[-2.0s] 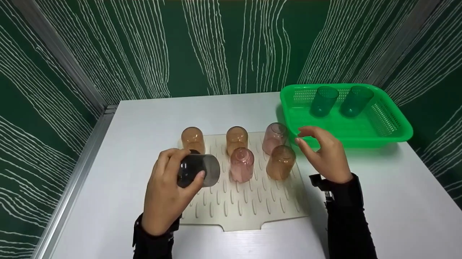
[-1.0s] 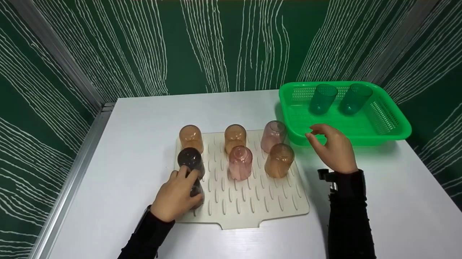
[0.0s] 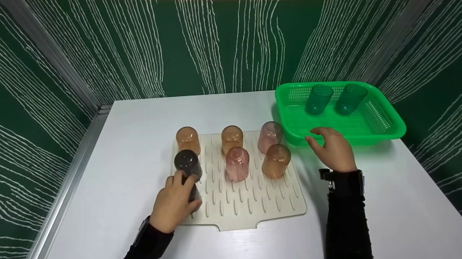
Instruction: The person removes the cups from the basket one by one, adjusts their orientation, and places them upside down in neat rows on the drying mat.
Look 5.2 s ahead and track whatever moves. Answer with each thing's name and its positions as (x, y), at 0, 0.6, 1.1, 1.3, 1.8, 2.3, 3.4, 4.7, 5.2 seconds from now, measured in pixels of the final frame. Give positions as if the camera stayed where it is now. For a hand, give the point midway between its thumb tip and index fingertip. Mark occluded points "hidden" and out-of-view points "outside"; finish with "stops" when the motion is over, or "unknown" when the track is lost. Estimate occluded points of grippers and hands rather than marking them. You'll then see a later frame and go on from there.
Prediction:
teal translucent cup: (318, 99) (318, 99) (318, 99) (318, 99) (318, 99) (318, 99) (319, 106) (293, 108) (272, 134)
left hand: (208, 188) (223, 167) (223, 162) (221, 162) (217, 160) (216, 160) (215, 162) (218, 164) (221, 164)
right hand: (317, 133) (316, 134) (314, 130) (313, 122) (317, 93) (318, 100) (329, 109) (320, 107) (302, 136)

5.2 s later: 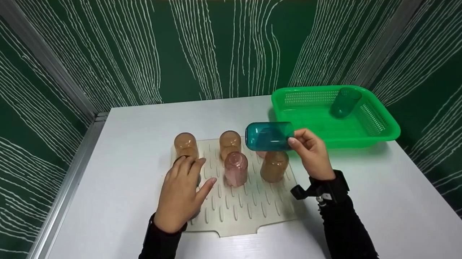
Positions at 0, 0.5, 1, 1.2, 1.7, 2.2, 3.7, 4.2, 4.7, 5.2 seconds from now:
teal translucent cup: (269, 137) (253, 152) (238, 170) (237, 173) (237, 170) (236, 177) (243, 196) stops
left hand: (220, 168) (226, 164) (236, 166) (241, 168) (242, 171) (246, 175) (261, 193) (261, 193) (260, 185) (238, 168)
right hand: (299, 138) (284, 154) (271, 169) (268, 173) (271, 171) (292, 150) (302, 146) stops

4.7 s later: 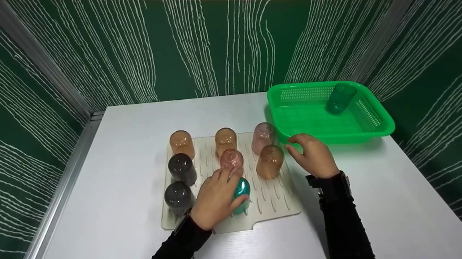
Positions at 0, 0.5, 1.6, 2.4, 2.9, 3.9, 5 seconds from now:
teal translucent cup: (341, 99) (341, 99) (341, 99) (341, 99) (341, 99) (340, 99) (339, 115)
left hand: (255, 181) (233, 164) (222, 162) (224, 162) stops
right hand: (296, 143) (296, 143) (319, 92) (335, 97) (338, 102) (347, 109) (349, 106)

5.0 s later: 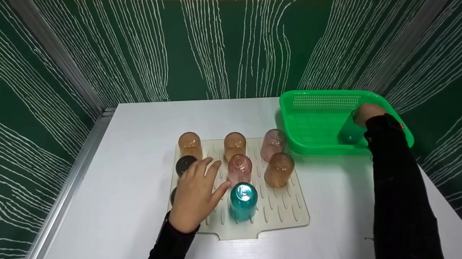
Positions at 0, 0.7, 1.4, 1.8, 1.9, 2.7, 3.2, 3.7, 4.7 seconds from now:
teal translucent cup: (356, 127) (324, 101) (280, 135) (265, 151) (263, 153) (253, 172) (262, 169) (271, 172) hidden
left hand: (235, 171) (237, 173) (240, 174) (244, 171) (246, 170) (251, 162) (265, 166) (283, 168) unknown
right hand: (365, 117) (349, 99) (310, 141) (296, 157) (294, 159) (286, 176) (294, 174) (316, 152) unknown

